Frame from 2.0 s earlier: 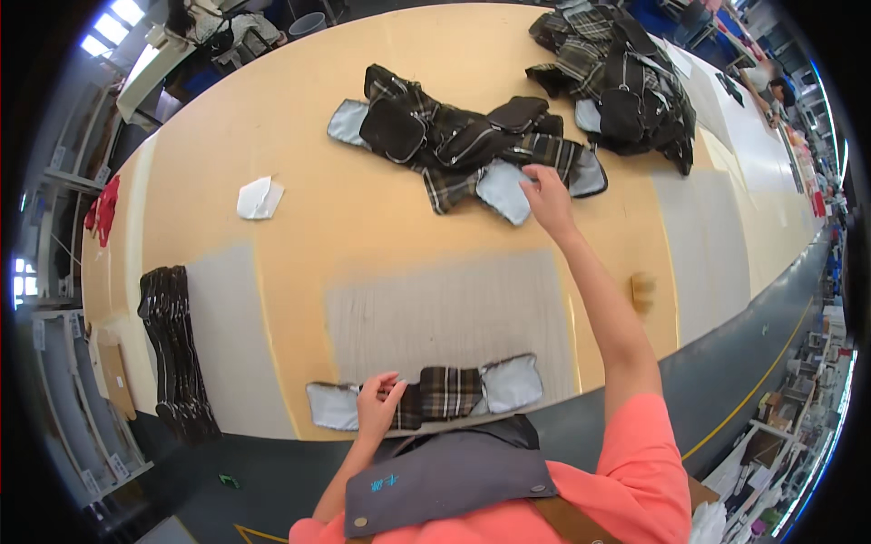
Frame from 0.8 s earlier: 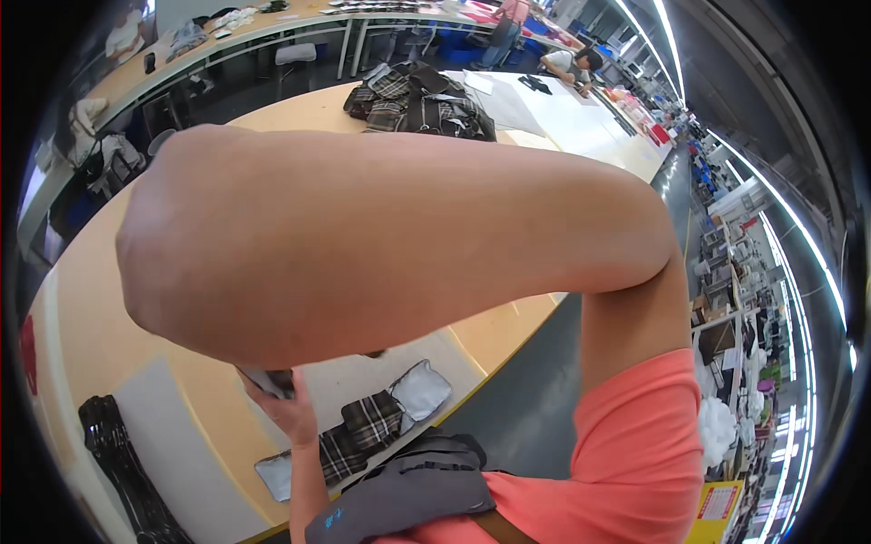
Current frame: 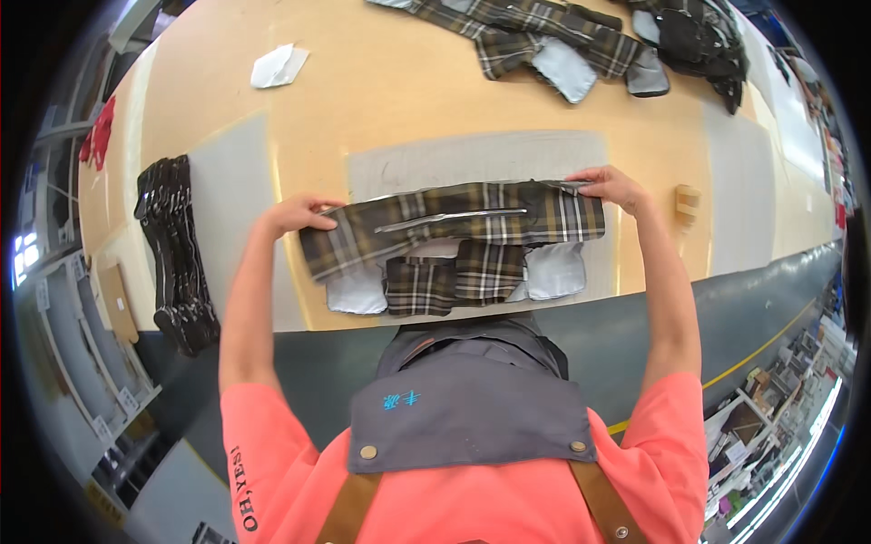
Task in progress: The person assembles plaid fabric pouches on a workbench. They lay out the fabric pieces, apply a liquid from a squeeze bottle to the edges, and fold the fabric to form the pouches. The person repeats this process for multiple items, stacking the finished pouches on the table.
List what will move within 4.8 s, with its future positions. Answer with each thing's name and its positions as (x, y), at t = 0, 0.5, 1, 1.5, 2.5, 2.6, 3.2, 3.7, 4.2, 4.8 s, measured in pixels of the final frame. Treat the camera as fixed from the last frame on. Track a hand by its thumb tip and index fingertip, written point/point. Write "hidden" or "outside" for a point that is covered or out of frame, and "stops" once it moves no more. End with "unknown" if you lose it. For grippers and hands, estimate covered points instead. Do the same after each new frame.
plaid zippered fabric strip: (483, 37) (483, 37) (483, 37) (483, 37) (575, 55) (586, 58) (453, 157) (454, 155) (450, 145) (452, 148)
left hand: (332, 227)/(337, 208) (340, 229)/(329, 219) (365, 221)/(359, 214) (454, 229)/(443, 208) (412, 124)/(462, 121) (425, 125)/(460, 114) (332, 186)/(311, 172) (327, 193)/(321, 186) (475, 207)/(467, 179) (415, 390)/(421, 375)
right hand: (582, 191)/(568, 178) (571, 211)/(577, 196) (542, 209)/(545, 186) (543, 129)/(554, 118) unknown

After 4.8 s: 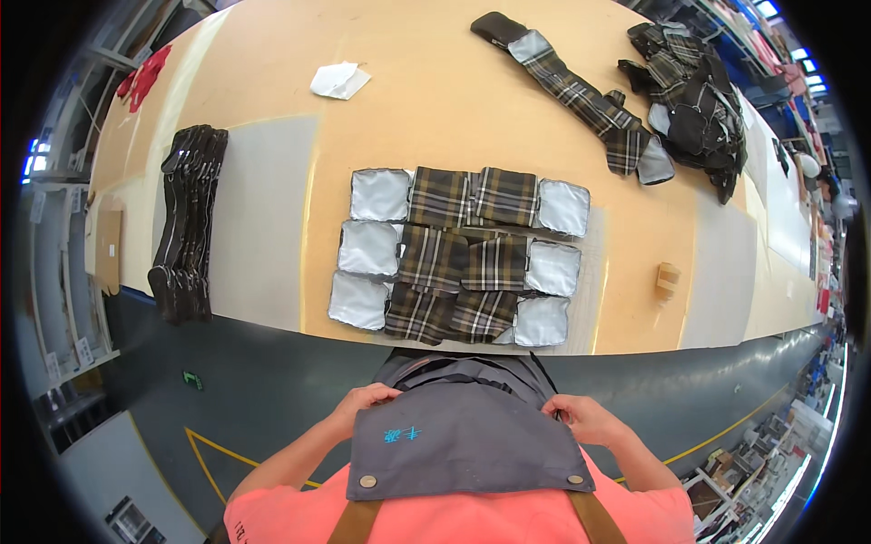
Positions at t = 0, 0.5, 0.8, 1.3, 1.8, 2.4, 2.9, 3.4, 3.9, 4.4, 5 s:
plaid zippered fabric strip: (588, 103) (588, 103) (588, 103) (588, 103) (580, 97) (587, 109) (483, 140) (485, 140) (495, 135) stops
plaid zippered fabric strip: (497, 29) (497, 29) (497, 29) (497, 29) (497, 29) (497, 29) (497, 29) (497, 29) (497, 29) (551, 82) (570, 86)
left hand: (392, 410)/(400, 397) (356, 434)/(355, 423) (331, 449)/(331, 436) (355, 415)/(365, 394) (482, 125)/(474, 120) (517, 57)/(511, 57) (371, 139)/(360, 136) (427, 146)/(418, 139) (474, 134)/(469, 134) (507, 99)/(506, 82) (483, 49)/(494, 39)
right hand: (545, 426)/(545, 418) (496, 420)/(495, 411) (466, 409)/(465, 399) (519, 331)/(518, 315) (630, 157)/(652, 148) (659, 172)/(660, 171) (572, 152)/(573, 149) (553, 179)/(553, 161) (520, 142)/(519, 140) (605, 139)/(606, 120) (657, 103)/(650, 91)

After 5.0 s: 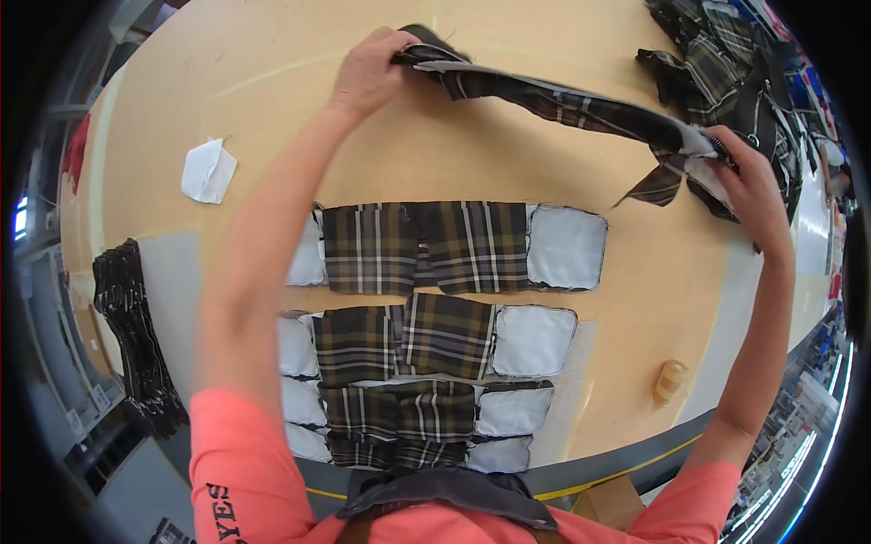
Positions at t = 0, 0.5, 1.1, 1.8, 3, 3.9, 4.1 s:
plaid zippered fabric strip: (558, 103) (425, 138) stops
amber squeeze bottle: (670, 379) (670, 379) (670, 379) (670, 379) (648, 175) (604, 134) (606, 138)
left hand: (397, 60)/(413, 39) (282, 122)/(276, 112) (274, 149)/(264, 147) (544, 182)/(544, 147) (507, 180)/(507, 145) stops
right hand: (715, 165)/(705, 137) (578, 109)/(578, 87) (555, 159)/(555, 151) (656, 287)/(665, 268) (673, 184)/(656, 166) (618, 139)/(632, 118) (618, 145)/(635, 122)

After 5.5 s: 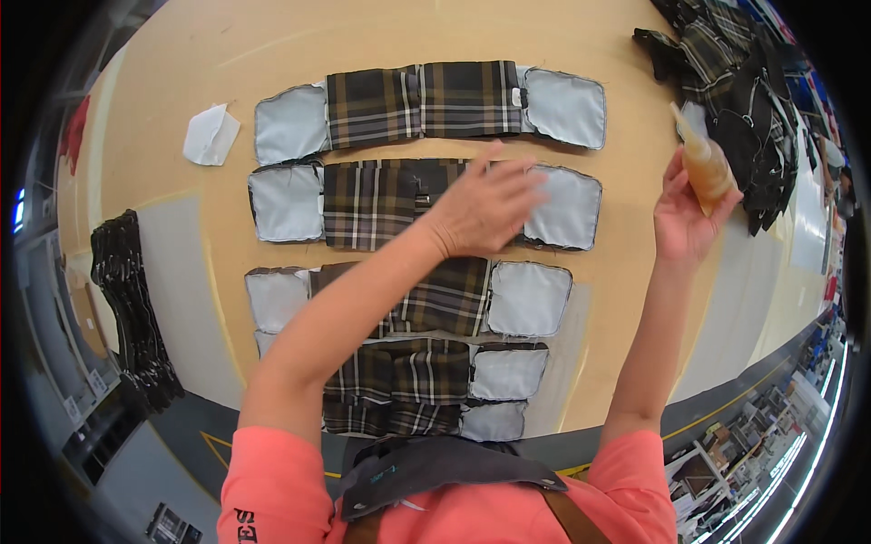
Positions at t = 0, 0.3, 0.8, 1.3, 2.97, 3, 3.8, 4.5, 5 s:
amber squeeze bottle: (705, 167) (647, 234) (596, 236) (600, 243) (560, 355) (561, 355) (536, 423) (536, 418) (572, 458)
left hand: (520, 208)/(536, 189) (491, 238)/(502, 220) (488, 238)/(492, 220) (487, 235)/(492, 219) (449, 307)/(453, 295) (449, 306)/(453, 295) (438, 385)/(446, 375) (436, 383)/(444, 374) (458, 427)/(470, 418)
right hand: (733, 190)/(704, 152) (669, 250)/(662, 216) (600, 257)/(625, 217) (601, 258)/(627, 219) (563, 348)/(591, 297) (568, 345)/(590, 297) (540, 416)/(570, 368) (545, 409)/(565, 360) (607, 436)/(592, 401)

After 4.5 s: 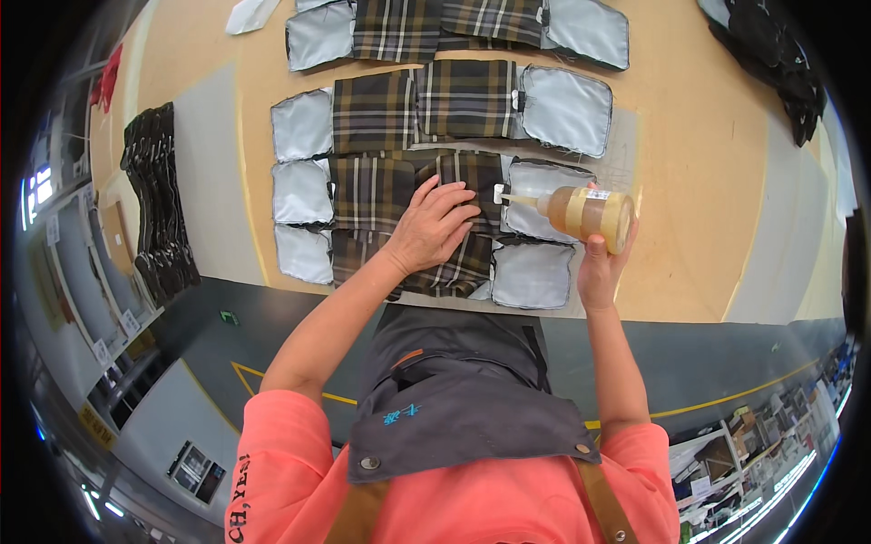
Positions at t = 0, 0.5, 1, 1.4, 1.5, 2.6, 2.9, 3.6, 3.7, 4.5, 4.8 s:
amber squeeze bottle: (588, 215) (646, 278) (576, 296) (569, 297) (568, 297) (568, 302) (574, 298) (411, 237) (394, 240) (389, 255) (424, 214)
left hand: (466, 225)/(476, 211) (490, 289)/(505, 275) (461, 274)/(466, 270) (457, 274)/(463, 270) (456, 274)/(463, 270) (459, 275)/(464, 269) (462, 280)/(465, 272) (429, 280)/(395, 248) (431, 280)/(398, 249) (429, 284)/(405, 256) (423, 304)/(405, 276)
right hand: (598, 236)/(616, 195) (672, 303)/(650, 258) (586, 317)/(606, 281) (579, 313)/(594, 283) (580, 313)/(595, 283) (580, 320)/(593, 290) (608, 319)/(593, 283) (423, 262)/(439, 199) (395, 264)/(419, 201) (385, 281)/(411, 218) (450, 210)/(426, 187)

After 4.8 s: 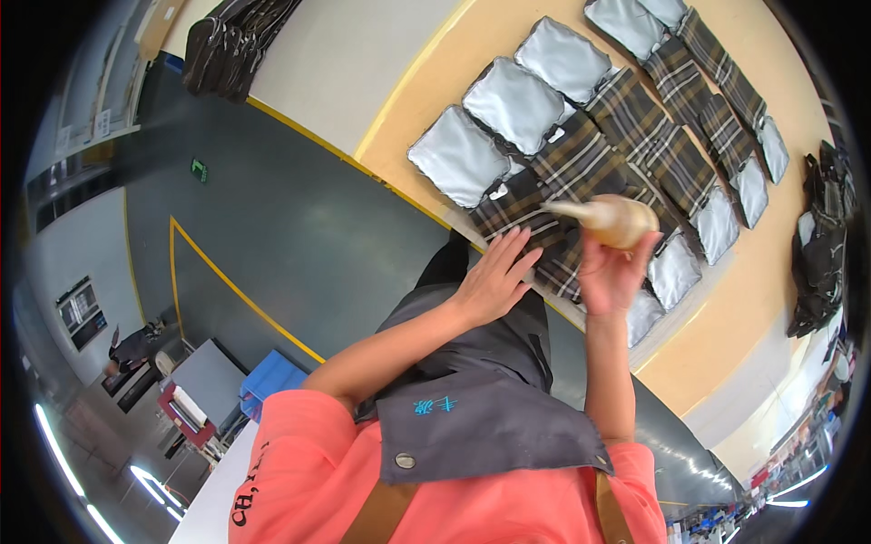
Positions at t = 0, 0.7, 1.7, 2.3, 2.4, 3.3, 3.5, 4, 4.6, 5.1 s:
amber squeeze bottle: (618, 222) (677, 182) (639, 168) (766, 152) (746, 143) (681, 127) (681, 130) (801, 138) (754, 116) (721, 107)
left hand: (525, 285)/(538, 253) (596, 231)/(600, 186) (595, 248)/(600, 205) (638, 149)/(630, 101) (641, 159)/(634, 111) (646, 192)/(642, 144) (646, 193)/(643, 145) (694, 144)/(692, 95) (684, 132)/(682, 86) (688, 147)/(683, 104)
right hand: (657, 240)/(628, 203) (701, 204)/(695, 176) (645, 183)/(663, 157) (791, 183)/(765, 141) (775, 169)/(752, 135) (689, 140)/(699, 123) (691, 141)/(698, 126) (816, 166)/(791, 121) (776, 135)/(760, 116) (732, 115)/(738, 112)

